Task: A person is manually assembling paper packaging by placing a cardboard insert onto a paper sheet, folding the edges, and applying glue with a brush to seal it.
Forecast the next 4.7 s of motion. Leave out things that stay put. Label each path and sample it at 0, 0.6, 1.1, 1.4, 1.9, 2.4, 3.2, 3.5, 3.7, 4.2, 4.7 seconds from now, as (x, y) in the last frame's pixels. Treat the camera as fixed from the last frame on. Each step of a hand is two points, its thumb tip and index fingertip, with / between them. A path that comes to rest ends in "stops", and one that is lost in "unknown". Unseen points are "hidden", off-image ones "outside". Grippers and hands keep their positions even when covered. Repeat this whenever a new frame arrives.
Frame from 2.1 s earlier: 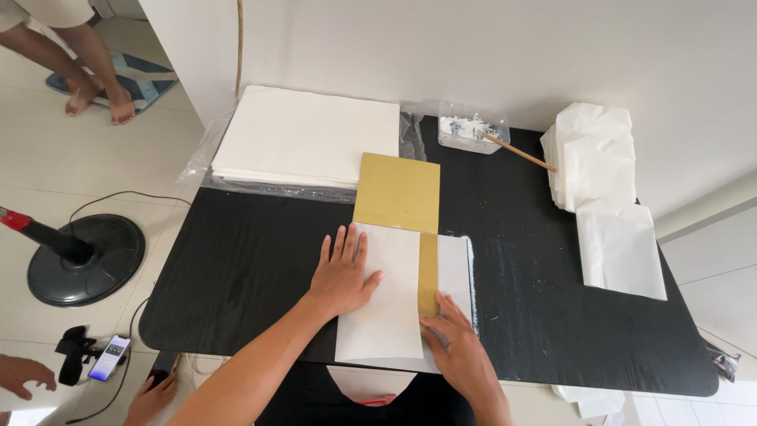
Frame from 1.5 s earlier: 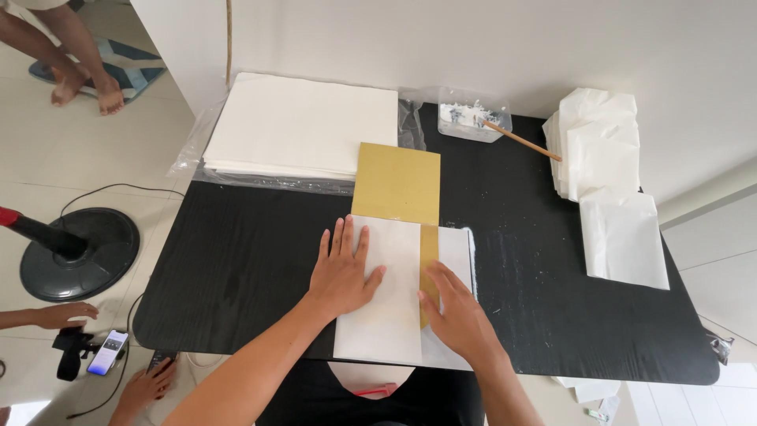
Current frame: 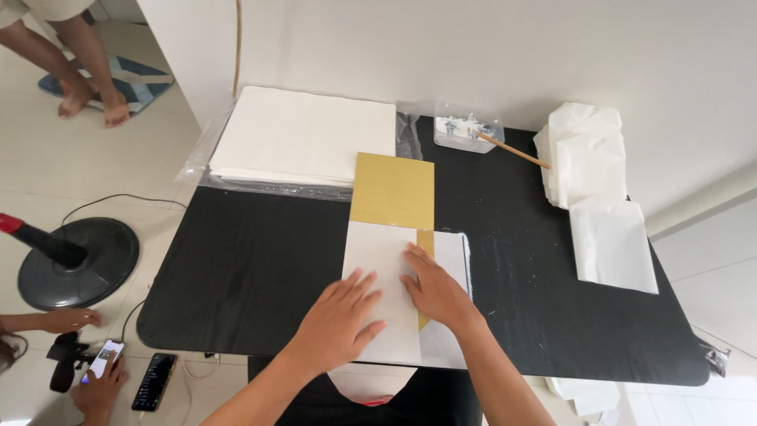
white paper sheet: (402, 296) (403, 298) (401, 300) (401, 301) (388, 299) stops
left hand: (381, 325)/(374, 294) (397, 315)/(389, 250) (398, 318)/(395, 243) (399, 308)/(395, 245) (406, 274)/(396, 242) (411, 304)/(408, 253) (418, 311)/(412, 252) (419, 310)/(413, 252) (419, 310)/(412, 251) (419, 312)/(413, 253) (408, 325)/(412, 250)
right hand: (406, 280)/(406, 256) (422, 264)/(443, 228) (422, 264)/(442, 227) (447, 264)/(464, 232) (415, 263)/(427, 238) (423, 283)/(420, 247) (436, 297)/(435, 274) (435, 285)/(431, 267) (430, 283)/(436, 260) (434, 295)/(433, 276) (431, 363)/(433, 331)

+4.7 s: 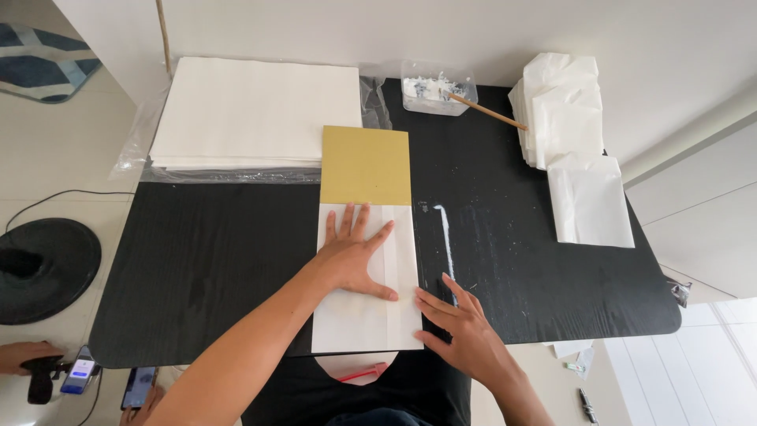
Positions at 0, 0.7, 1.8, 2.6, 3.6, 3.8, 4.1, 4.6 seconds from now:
white paper sheet: (367, 278) (367, 280) (367, 284) (385, 284) (391, 247) (385, 241) stops
wooden glue brush: (486, 111) (486, 111) (486, 111) (486, 111) (503, 109) (495, 103) (473, 110) (479, 100)
left hand: (392, 304)/(389, 226) (401, 299)/(387, 224) (379, 260)/(368, 215) (383, 289)/(420, 237) (389, 257)/(425, 236) (405, 252)/(422, 237) stops
right hand: (418, 340)/(417, 307) (416, 259)/(411, 235) (397, 356)/(417, 304) (485, 315)/(499, 294) (500, 95)/(500, 97) (488, 91)/(490, 88) (470, 100)/(470, 96) (473, 88)/(472, 89)

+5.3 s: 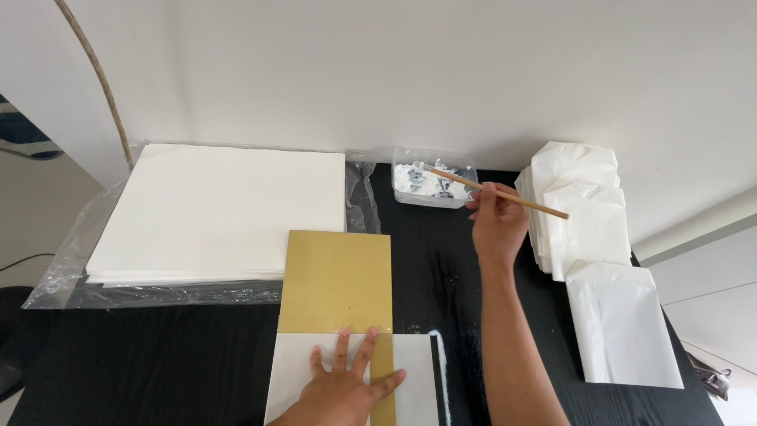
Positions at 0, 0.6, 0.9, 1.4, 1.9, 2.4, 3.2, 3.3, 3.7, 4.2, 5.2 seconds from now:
white paper sheet: (352, 389) (351, 424) outside outside outside outside outside outside outside outside outside
wooden glue brush: (490, 191) (609, 215) (560, 271) (514, 297) (505, 295) (510, 298) (501, 298) (516, 301) (521, 301) (517, 292) (528, 406)
left hand: (373, 413)/(405, 377) outside/(403, 379) outside/(401, 382) outside/(399, 380) outside/(401, 380) outside/(406, 378) outside/(405, 380) outside/(406, 380) outside/(406, 379) outside/(407, 380) outside/(398, 394)
right hand: (490, 185)/(485, 186) (641, 198)/(618, 194) (564, 251)/(542, 257) (504, 288)/(486, 293) (495, 286)/(480, 297) (497, 288)/(485, 295) (484, 289)/(476, 297) (497, 292)/(487, 295) (500, 290)/(490, 293) (482, 290)/(492, 296) (470, 366)/(469, 370)

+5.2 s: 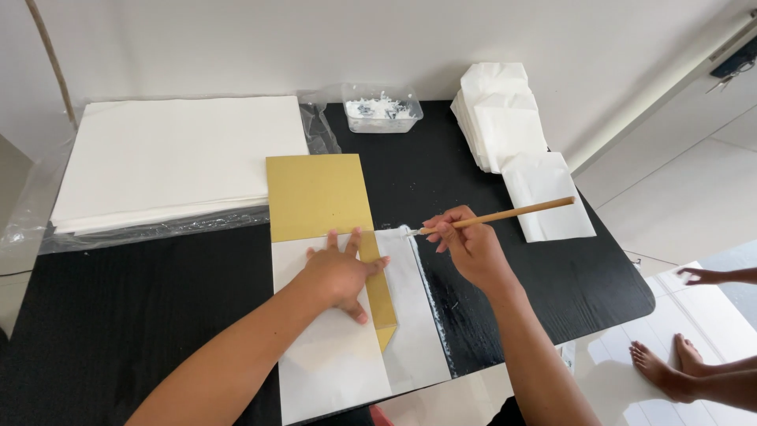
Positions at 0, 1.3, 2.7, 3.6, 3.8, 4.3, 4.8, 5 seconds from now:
wooden glue brush: (485, 219) (483, 211) (504, 228) (497, 273) (511, 278) (527, 254) (516, 307) (527, 322)
left hand: (363, 320)/(386, 263) (362, 322)/(386, 264) (362, 323)/(386, 266) (361, 322)/(387, 263) (364, 319)/(388, 260) (360, 324)/(388, 266) (357, 336)/(389, 272) (357, 340)/(389, 275)
right hand: (440, 219)/(439, 227) (444, 224)/(442, 237) (454, 222)/(447, 237) (452, 270)/(442, 277) (463, 281)/(456, 296) (462, 270)/(471, 269) (453, 327)/(460, 327) (462, 354)/(472, 352)

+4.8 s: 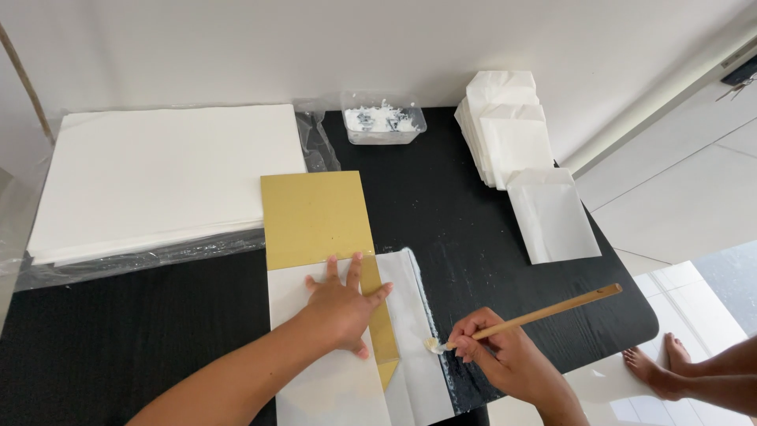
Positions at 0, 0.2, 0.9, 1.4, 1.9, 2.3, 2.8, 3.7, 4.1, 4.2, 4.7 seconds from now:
white paper sheet: (356, 347) (354, 349) (351, 315) (344, 283) (348, 286) (348, 291) (352, 302) (360, 331) stops
wooden glue brush: (520, 321) (531, 337) (498, 105) (414, 102) (410, 109) (428, 103) (508, 56) (525, 277) (532, 271) (531, 268) (548, 286)
left hand: (360, 353)/(391, 285) (360, 357)/(391, 288) (361, 347)/(392, 284) (385, 282)/(364, 260) (372, 313)/(391, 280) (357, 317)/(391, 278) (358, 336)/(394, 282) (371, 331)/(395, 272) stops
right hand: (457, 342)/(464, 341) (466, 369)/(476, 366) (454, 105)/(449, 105) (388, 109)/(390, 106) (382, 111)/(385, 103) (394, 102)/(396, 94) (486, 59)/(483, 59) (469, 306)/(474, 299) (475, 306)/(477, 302) (471, 302)/(473, 297) (478, 311)/(482, 303)

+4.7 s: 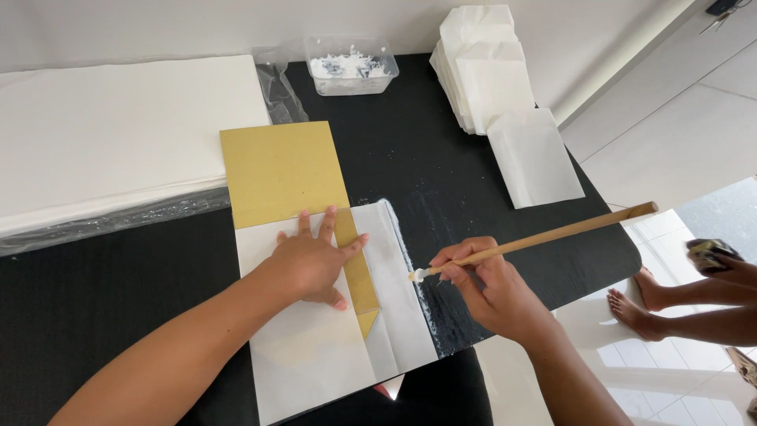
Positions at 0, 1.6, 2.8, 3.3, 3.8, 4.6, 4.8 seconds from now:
white paper sheet: (331, 302) (333, 305) (331, 301) (334, 302) (333, 289) (330, 264) (330, 264)
wooden glue brush: (528, 243) (516, 286) (542, 287) (526, 280) (489, 31) (398, 62) (390, 64)
right hand: (455, 272)/(459, 264) (430, 283)/(449, 285) (458, 328)/(470, 325) (462, 328)/(472, 322) (432, 39)/(440, 40) (382, 64)/(382, 58) (371, 68)/(370, 62)

